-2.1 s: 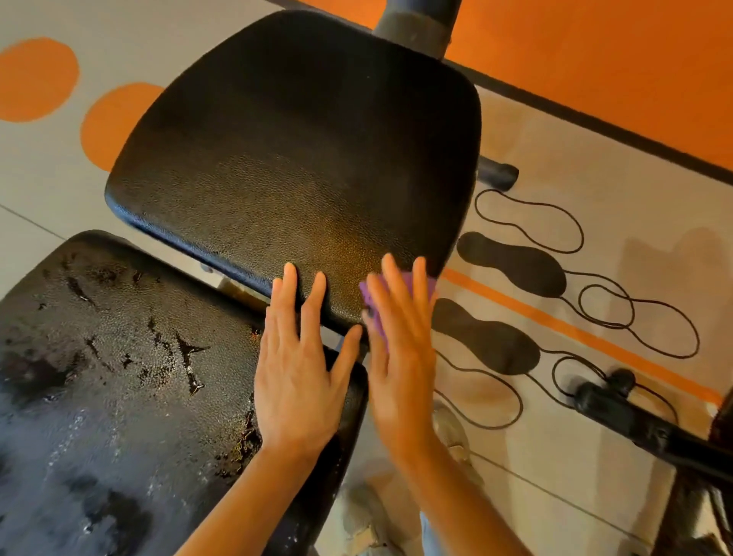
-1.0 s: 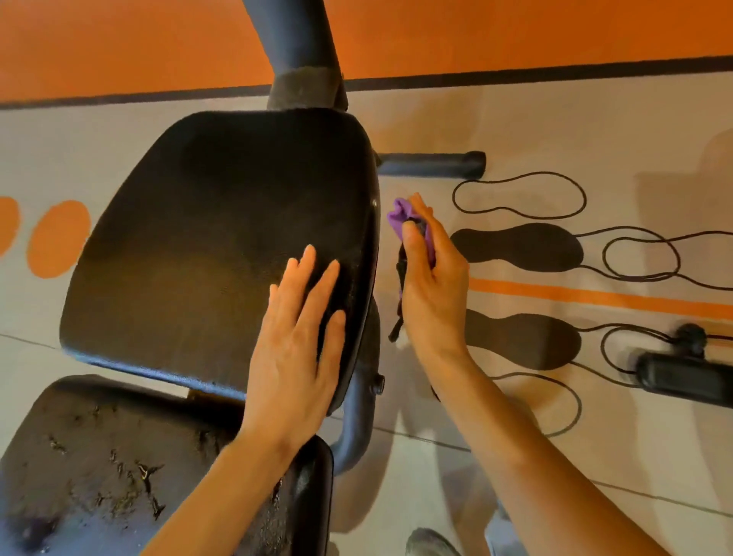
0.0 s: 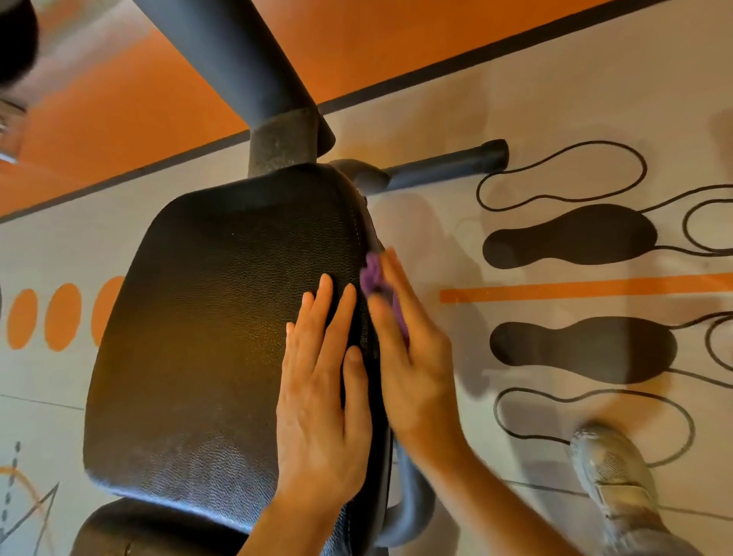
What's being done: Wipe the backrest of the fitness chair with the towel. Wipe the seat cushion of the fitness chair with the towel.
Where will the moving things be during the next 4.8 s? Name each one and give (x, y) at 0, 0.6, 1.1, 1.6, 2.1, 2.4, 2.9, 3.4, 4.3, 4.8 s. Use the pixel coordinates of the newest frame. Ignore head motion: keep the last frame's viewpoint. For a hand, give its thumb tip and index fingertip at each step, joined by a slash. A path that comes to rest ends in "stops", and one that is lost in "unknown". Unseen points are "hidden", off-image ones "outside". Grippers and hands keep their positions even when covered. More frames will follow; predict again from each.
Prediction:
purple towel: (381, 287) (362, 199) (354, 173) (377, 280) (387, 275) (387, 402) (383, 347) (383, 483) outside outside
left hand: (351, 347)/(348, 285) (349, 347)/(348, 286) (349, 346)/(343, 286) (349, 347)/(342, 287) (316, 412)/(312, 352) (313, 457)/(305, 394) (306, 457)/(301, 396) (307, 462)/(297, 398) outside/(208, 511) outside
right hand: (375, 305)/(374, 259) (358, 195)/(347, 179) (354, 195)/(339, 186) (369, 300)/(361, 260) (383, 293)/(376, 263) (378, 414)/(382, 368) (379, 361)/(377, 321) (365, 507)/(385, 445) outside/(367, 504) outside

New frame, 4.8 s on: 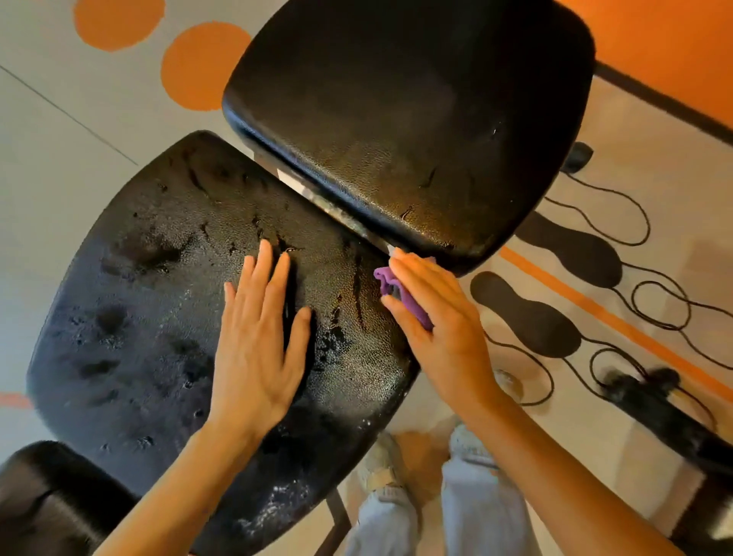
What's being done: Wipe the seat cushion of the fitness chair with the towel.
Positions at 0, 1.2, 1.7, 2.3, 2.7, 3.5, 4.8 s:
purple towel: (403, 290) (389, 285) (322, 241) (374, 305) (353, 307) (288, 299) (224, 174)
left hand: (307, 306)/(285, 251) (301, 314)/(275, 262) (249, 325)/(214, 282) (244, 328)/(208, 284) (245, 329)/(211, 285) (240, 331)/(208, 286) (153, 300)/(103, 273)
right hand: (384, 302)/(396, 256) (387, 303)/(377, 262) (324, 270)/(317, 230) (376, 335)/(352, 293) (354, 338)/(325, 304) (288, 341)/(261, 299) (225, 204)/(208, 162)

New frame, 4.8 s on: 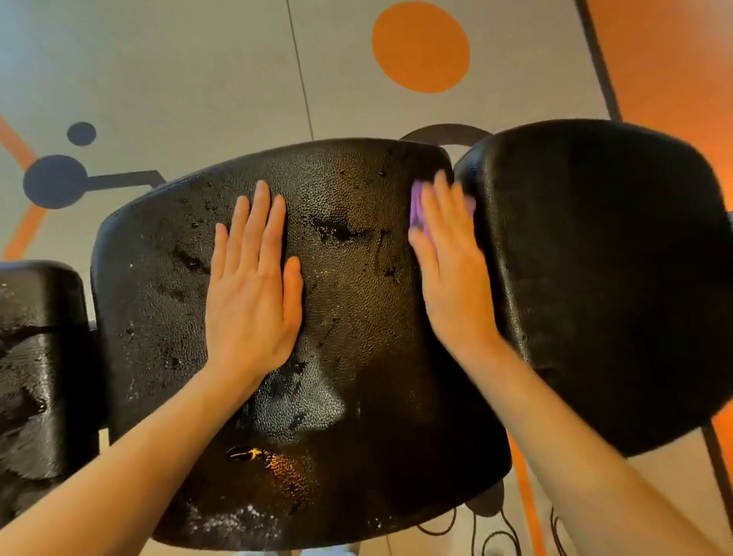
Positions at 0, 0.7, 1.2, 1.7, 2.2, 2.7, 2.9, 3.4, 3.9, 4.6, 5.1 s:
purple towel: (436, 209) (408, 144) (392, 259) (361, 199) (350, 148) (347, 270) (318, 146) (301, 179) (282, 296) (277, 338) (323, 328)
left hand: (292, 255)/(274, 195) (293, 256)/(273, 197) (291, 257)/(273, 198) (293, 257)/(272, 197) (256, 260)/(239, 197) (180, 275)/(157, 218) stops
right hand: (414, 231)/(431, 186) (381, 163)/(394, 120) (369, 290)/(373, 238) (330, 226)/(342, 171) (324, 174)/(335, 122) (324, 304)/(328, 247) (286, 173)/(303, 118) (279, 220)/(285, 163) (266, 333)/(261, 278) (259, 374)/(261, 314) (300, 360)/(313, 299)

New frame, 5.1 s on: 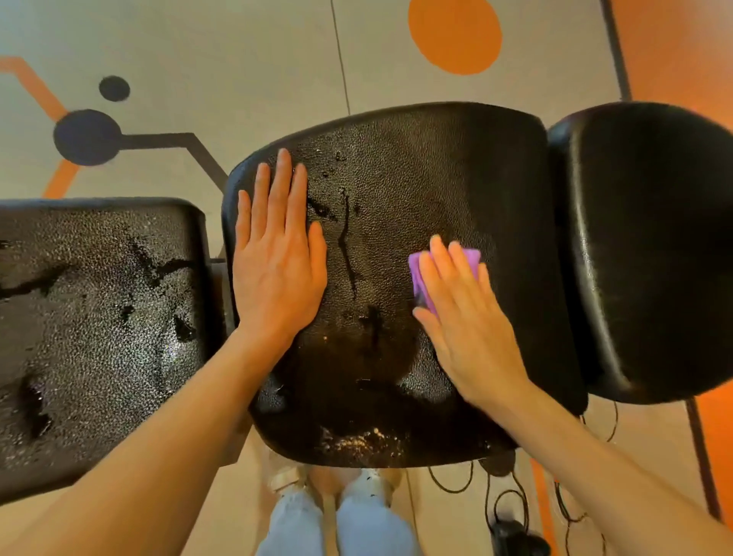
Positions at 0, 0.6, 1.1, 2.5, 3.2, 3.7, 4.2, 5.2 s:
purple towel: (441, 275) (468, 262) (446, 390) (442, 294) (550, 394) (471, 437) (516, 416) (477, 469)
left hand: (312, 220)/(293, 163) (323, 277)/(307, 219) (319, 324)/(310, 269) (316, 319)/(308, 266) (314, 320)/(309, 267) (317, 321)/(311, 267) (323, 328)/(314, 266) (373, 424)/(405, 376)
right hand: (419, 303)/(430, 249) (438, 291)/(459, 241) (421, 417)/(433, 359) (414, 319)/(437, 270) (529, 398)/(564, 375) (434, 440)/(476, 412) (492, 415)/(520, 382) (450, 477)/(496, 467)

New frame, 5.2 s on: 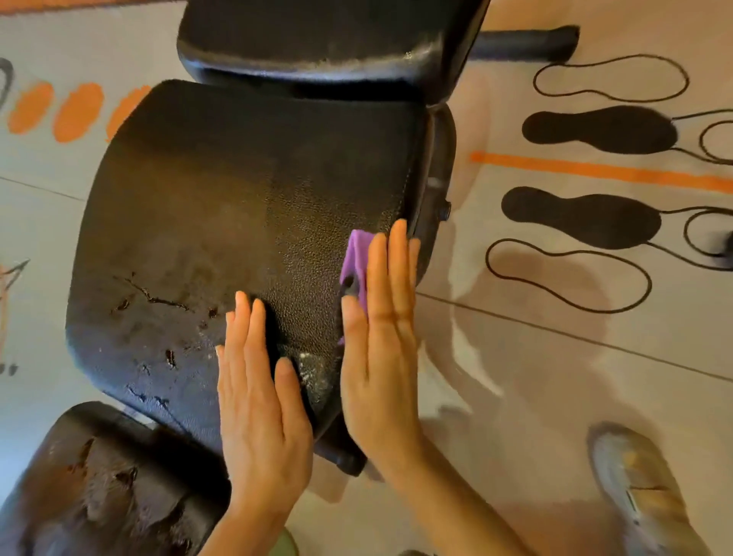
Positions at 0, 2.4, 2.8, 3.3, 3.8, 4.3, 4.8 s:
purple towel: (362, 266) (335, 336) (319, 319) (290, 320) (252, 320) (197, 405) (199, 343)
left hand: (280, 356)/(256, 299) (210, 380)/(161, 339) (205, 379)/(161, 339) (159, 429)/(132, 379) (165, 428)/(135, 381) (164, 430)/(136, 382) (100, 472)/(69, 437)
right hand: (345, 302)/(384, 242) (312, 375)/(341, 323) (303, 348)/(302, 291) (290, 358)/(274, 305) (247, 358)/(237, 303) (216, 444)/(180, 406) (215, 372)/(183, 332)

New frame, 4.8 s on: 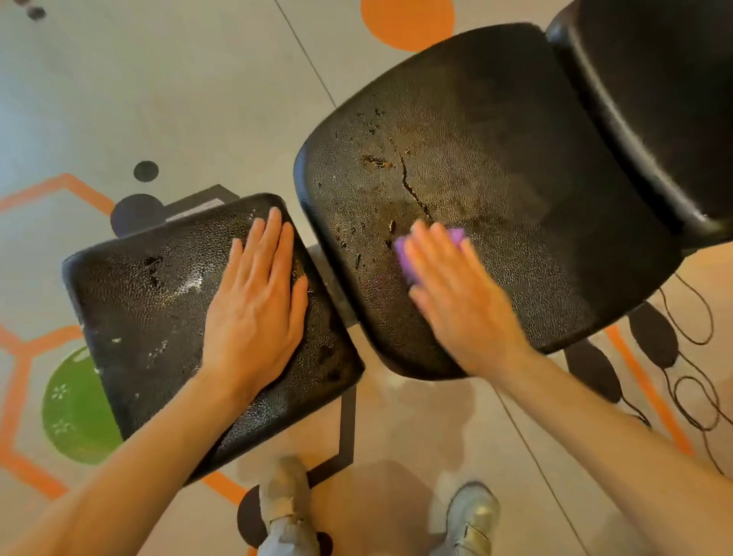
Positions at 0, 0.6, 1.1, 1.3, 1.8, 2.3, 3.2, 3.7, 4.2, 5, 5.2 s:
purple towel: (426, 252) (405, 186) (396, 289) (352, 216) (350, 236) (379, 286) (346, 163) (397, 208) (398, 132) (387, 113) (428, 40)
left hand: (301, 274)/(282, 223) (303, 276)/(283, 222) (302, 272)/(282, 221) (301, 274)/(281, 223) (302, 275)/(282, 221) (302, 274)/(280, 220) (298, 207)/(281, 162) (301, 207)/(285, 167) (306, 211)/(287, 170) (318, 205)/(294, 171) (319, 209)/(294, 180)
right hand: (420, 281)/(418, 232) (388, 215)/(395, 169) (384, 320)/(373, 275) (341, 245)/(334, 205) (347, 276)/(330, 236) (369, 319)/(354, 277) (337, 203)/(328, 157) (384, 244)/(373, 193) (380, 163)/(378, 117) (380, 148)/(367, 99) (411, 53)/(413, 46)

